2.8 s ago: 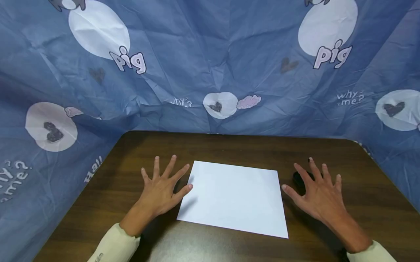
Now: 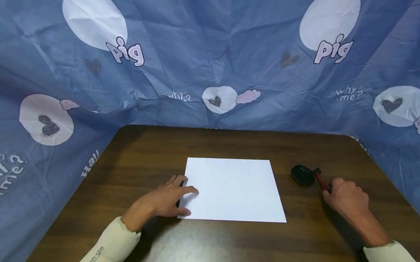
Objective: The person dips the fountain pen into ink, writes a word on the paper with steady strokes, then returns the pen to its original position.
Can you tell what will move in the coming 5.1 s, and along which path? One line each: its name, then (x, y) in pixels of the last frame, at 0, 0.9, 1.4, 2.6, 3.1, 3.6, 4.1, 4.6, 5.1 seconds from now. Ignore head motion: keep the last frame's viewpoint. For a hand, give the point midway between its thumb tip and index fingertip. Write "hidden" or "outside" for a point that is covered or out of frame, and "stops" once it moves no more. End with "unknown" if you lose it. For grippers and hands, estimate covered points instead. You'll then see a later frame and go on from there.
red fountain pen: (322, 183) (327, 174) (330, 166) (325, 173) stops
right hand: (321, 191) (324, 182) (329, 172) (316, 169) (315, 172) (311, 171) (308, 173) (309, 173) (311, 170)

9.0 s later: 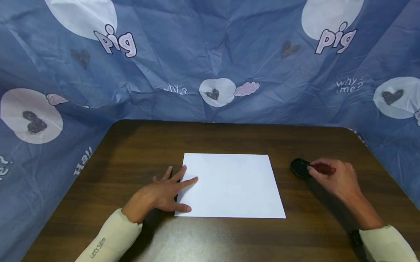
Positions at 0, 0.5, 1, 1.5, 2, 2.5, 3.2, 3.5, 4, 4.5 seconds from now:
red fountain pen: (322, 168) (326, 167) (318, 160) (278, 153) (252, 150) (235, 151) (221, 155) (217, 157) (213, 161) (213, 162)
right hand: (302, 165) (305, 162) (294, 154) (261, 150) (235, 149) (220, 150) (208, 155) (204, 159) (201, 163) (201, 165)

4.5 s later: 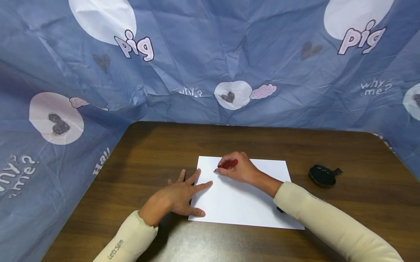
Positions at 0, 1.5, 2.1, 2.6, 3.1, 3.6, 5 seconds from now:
red fountain pen: (227, 165) (231, 165) (235, 165) (238, 165) (241, 165) (246, 165) (256, 166)
right hand: (215, 168) (218, 168) (222, 168) (225, 168) (227, 168) (232, 169) (241, 169)

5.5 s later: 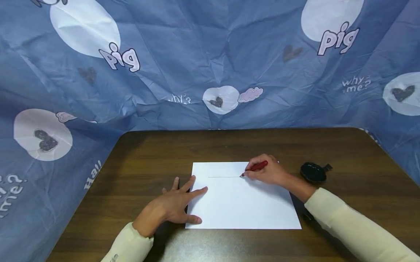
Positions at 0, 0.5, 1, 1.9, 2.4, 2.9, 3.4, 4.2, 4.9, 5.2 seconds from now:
red fountain pen: (256, 167) (261, 168) (265, 168) (267, 165) (245, 165) (242, 167) stops
right hand: (241, 171) (246, 171) (250, 171) (250, 168) (231, 165) (229, 166) (229, 166) (229, 167) stops

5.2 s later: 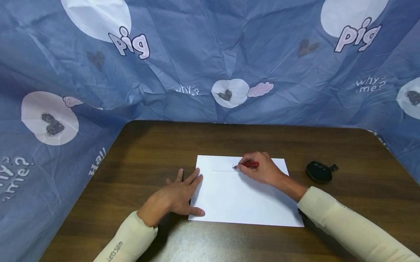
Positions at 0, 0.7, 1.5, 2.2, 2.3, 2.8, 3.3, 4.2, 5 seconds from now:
red fountain pen: (247, 165) (246, 168) (244, 173) (241, 177) (241, 178) (238, 182) (236, 188) (229, 200) (242, 174)
right hand: (234, 165) (234, 168) (231, 174) (228, 178) (228, 179) (225, 182) (222, 188) (215, 199) (229, 171)

